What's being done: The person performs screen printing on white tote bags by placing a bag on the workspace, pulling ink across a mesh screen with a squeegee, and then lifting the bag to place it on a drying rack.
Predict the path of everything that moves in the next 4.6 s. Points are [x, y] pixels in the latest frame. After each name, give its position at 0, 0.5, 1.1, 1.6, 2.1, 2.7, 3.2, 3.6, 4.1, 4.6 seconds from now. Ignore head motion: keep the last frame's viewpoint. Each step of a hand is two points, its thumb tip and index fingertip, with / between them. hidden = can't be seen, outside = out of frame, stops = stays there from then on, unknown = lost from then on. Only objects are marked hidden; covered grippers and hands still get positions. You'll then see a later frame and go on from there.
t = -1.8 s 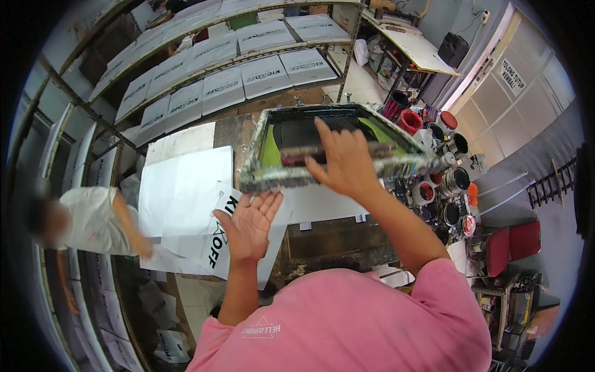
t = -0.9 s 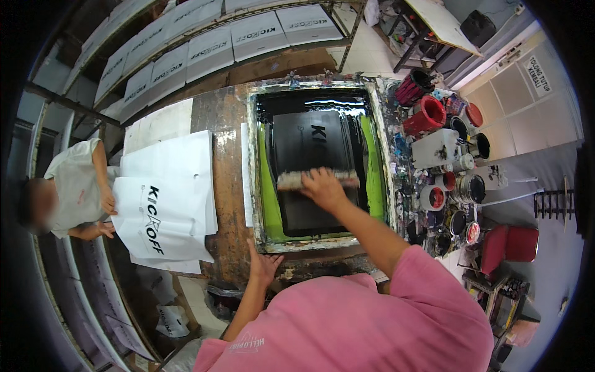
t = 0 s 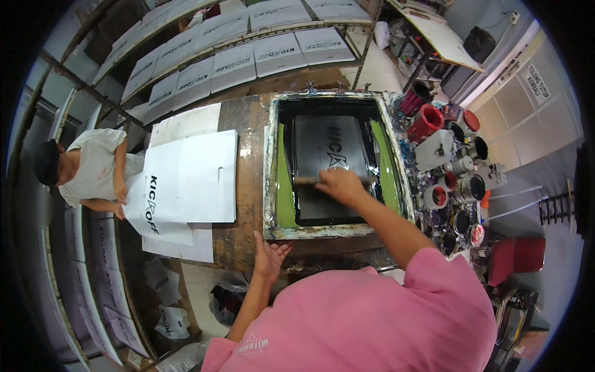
paint-stained screen printing frame: [333, 166] [343, 142] [334, 116] [326, 119] [326, 135] [332, 168] [329, 170] [330, 167] [340, 156] [339, 126]
wooden squeegee: [335, 180] [333, 136] [340, 89] [345, 94] [346, 123] [335, 220] [323, 121] [329, 142] [348, 172] [348, 112]
white tote bag: [266, 169] [266, 169] [328, 179] [278, 183] [188, 162] stops
left hand: [253, 232]/[274, 234] [277, 197]/[273, 166] [311, 216]/[286, 195] [213, 211]/[204, 198] [234, 198]/[227, 176] [266, 227]/[292, 231] [265, 230]/[290, 234] [260, 233]/[291, 233] [234, 214]/[279, 199] [307, 225]/[281, 205]
right hand: [317, 188]/[325, 177] [322, 139]/[338, 128] [315, 85]/[338, 89] [321, 95]/[340, 90] [329, 126]/[345, 86] [323, 232]/[323, 215] [307, 125]/[314, 120] [312, 148]/[320, 141] [327, 178]/[340, 164] [323, 111]/[340, 101]

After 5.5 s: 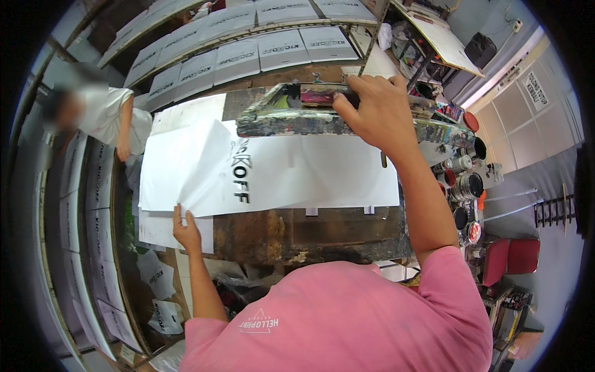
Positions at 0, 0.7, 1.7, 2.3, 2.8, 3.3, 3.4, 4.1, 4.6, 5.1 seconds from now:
paint-stained screen printing frame: [339, 112] [338, 148] [334, 161] [341, 154] [356, 127] [351, 104] [351, 102] [345, 106] [341, 147] [336, 163]
wooden squeegee: [358, 97] [353, 185] [328, 109] [348, 190] [361, 125] [365, 89] [363, 87] [361, 92] [350, 187] [337, 204]
white tote bag: [246, 172] [121, 147] [121, 147] [121, 147] [121, 147] [121, 147] hidden hidden hidden hidden
white tote bag: [353, 175] [353, 175] [353, 175] [353, 175] [353, 175] [353, 175] [339, 162] [284, 167] [247, 160] [247, 160]
left hand: [187, 212]/[178, 204] [251, 201]/[291, 196] [268, 219]/[295, 229] [261, 219]/[294, 217] [299, 195]/[285, 173] [312, 219]/[285, 197] [315, 214]/[289, 191] [247, 211]/[221, 195] [247, 202]/[290, 193] [265, 223]/[291, 229]
right hand: [339, 96]/[352, 89] [335, 193]/[341, 167] [314, 115]/[319, 110] [328, 197]/[339, 185] [335, 126]/[351, 121] [338, 85]/[353, 81] [338, 83]/[353, 80] [334, 91]/[346, 79] [331, 195]/[337, 174] [324, 214]/[323, 198]

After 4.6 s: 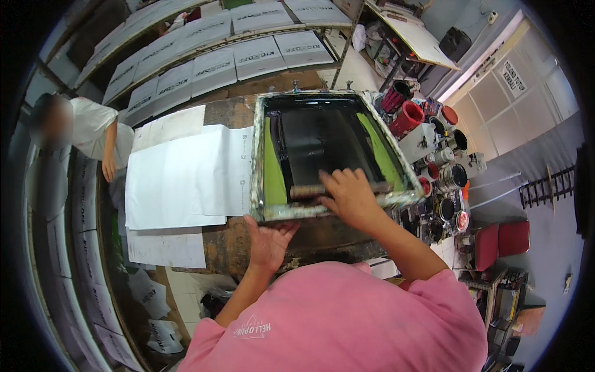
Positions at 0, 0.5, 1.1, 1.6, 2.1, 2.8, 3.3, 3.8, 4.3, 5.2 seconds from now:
paint-stained screen printing frame: [327, 152] [321, 167] [321, 165] [315, 156] [319, 134] [324, 110] [330, 117] [333, 126] [323, 160] [320, 166]
wooden squeegee: [339, 190] [326, 208] [315, 111] [334, 188] [329, 111] [333, 88] [334, 99] [339, 110] [337, 204] [311, 116]
left hand: [238, 213]/[279, 200] [256, 232]/[282, 236] [255, 236]/[282, 236] [262, 228]/[285, 217] [312, 199]/[283, 170] [301, 254]/[288, 242] [295, 211]/[291, 195] [259, 199]/[268, 189] [235, 225]/[272, 222] [257, 232]/[278, 240]
right hand: [321, 200]/[325, 179] [314, 218]/[311, 202] [299, 115]/[304, 109] [321, 192]/[325, 180] [327, 117]/[335, 102] [319, 88]/[334, 82] [318, 102]/[333, 91] [318, 112]/[331, 91] [323, 213]/[324, 199] [296, 121]/[302, 117]

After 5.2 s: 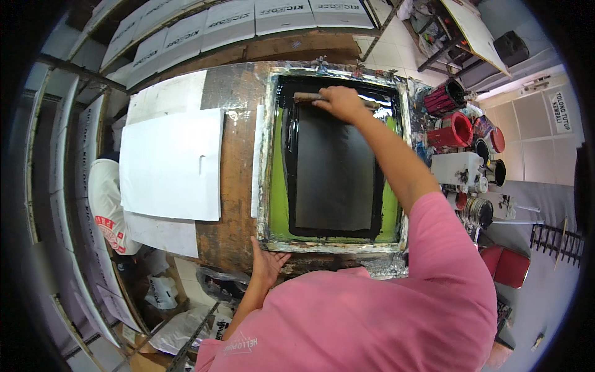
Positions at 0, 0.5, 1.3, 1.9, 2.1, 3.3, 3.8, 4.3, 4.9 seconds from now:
paint-stained screen printing frame: [335, 163] [338, 167] [379, 180] [377, 133] [369, 137] [385, 183] [416, 179] [431, 153] [427, 148]
wooden squeegee: [335, 100] [338, 174] [401, 159] [413, 90] [415, 101] [376, 130] [425, 154] [432, 119] [434, 105]
white tote bag: [257, 163] [257, 163] [257, 163] [335, 172] [334, 173] [179, 288] [179, 288] [179, 288] hidden
black rag: hidden hidden hidden hidden hidden hidden [419, 256] [419, 256] [321, 212]
left hand: [250, 234]/[275, 237] [244, 239]/[270, 233] [298, 223]/[274, 196] [298, 204]/[280, 184] [281, 200]/[269, 183] [351, 226]/[363, 139] [364, 203]/[347, 149] [386, 185]/[334, 87] [386, 170]/[336, 70]
right hand: [314, 104]/[323, 98] [318, 180]/[327, 168] [352, 160]/[382, 139] [366, 89]/[397, 81] [364, 94]/[395, 88] [364, 139]/[376, 129] [352, 230]/[359, 227] [403, 253]/[410, 244] [320, 202]/[319, 192]

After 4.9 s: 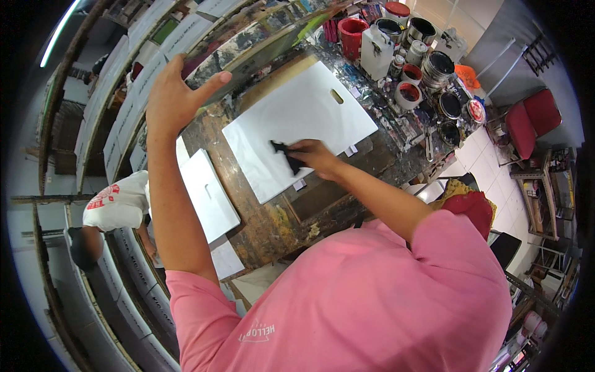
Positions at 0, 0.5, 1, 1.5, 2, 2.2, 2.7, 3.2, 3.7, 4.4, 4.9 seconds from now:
paint-stained screen printing frame: [256, 51] [250, 46] [221, 69] [243, 51] [264, 53] [246, 78] [258, 105] [292, 125] [299, 130] [296, 126] [263, 104]
wooden squeegee: [228, 37] [233, 36] [227, 43] [231, 40] [241, 50] [241, 62] [266, 98] [327, 172] [294, 126] [281, 113] [268, 104]
black rag: [288, 155] [289, 151] [290, 146] [291, 141] [421, 126] hidden hidden hidden hidden hidden hidden
left hand: [229, 77]/[189, 69] [235, 80]/[193, 69] [240, 89]/[193, 71] [239, 83]/[192, 69] [249, 89]/[200, 70] [258, 103]/[195, 59] [303, 174]/[254, 137] [262, 214]/[292, 200] [271, 217]/[301, 216] [264, 220]/[294, 211] [204, 206]/[238, 168]
right hand: [291, 154]/[288, 149] [183, 110]/[180, 108] [188, 104]/[181, 103] [299, 133]/[287, 130] [413, 141]/[416, 132] [339, 100]/[335, 80] [252, 113]/[257, 97] [320, 187]/[316, 174] [290, 139]/[284, 129] [274, 125]/[273, 117] [257, 122]/[260, 105]

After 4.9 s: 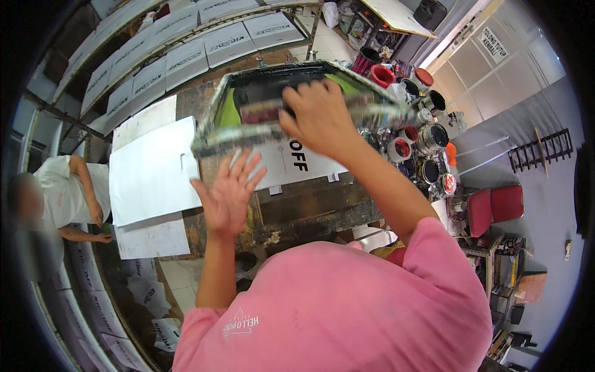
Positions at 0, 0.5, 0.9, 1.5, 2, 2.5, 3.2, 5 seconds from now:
paint-stained screen printing frame: [297, 104] [289, 83] [286, 60] [266, 74] [270, 79] [291, 136] [289, 140] [213, 105]
wooden squeegee: [302, 107] [295, 65] [289, 36] [277, 49] [281, 59] [306, 191] [278, 96] hidden
white tote bag: [293, 163] [293, 163] [289, 124] [205, 175] [165, 205] [145, 204] [145, 204] hidden
left hand: [192, 175]/[239, 151] [275, 199]/[248, 182] [263, 166]/[244, 152] [181, 232]/[170, 227] [184, 207]/[164, 208] [231, 204]/[262, 206] [234, 211]/[260, 216] [277, 193]/[248, 176]
right hand: [284, 117]/[294, 104] [270, 68]/[283, 56] [262, 40]/[282, 40] [277, 50]/[290, 37] [278, 62]/[290, 36] [297, 204]/[295, 190] [264, 104]/[269, 97] [274, 68]/[299, 66]

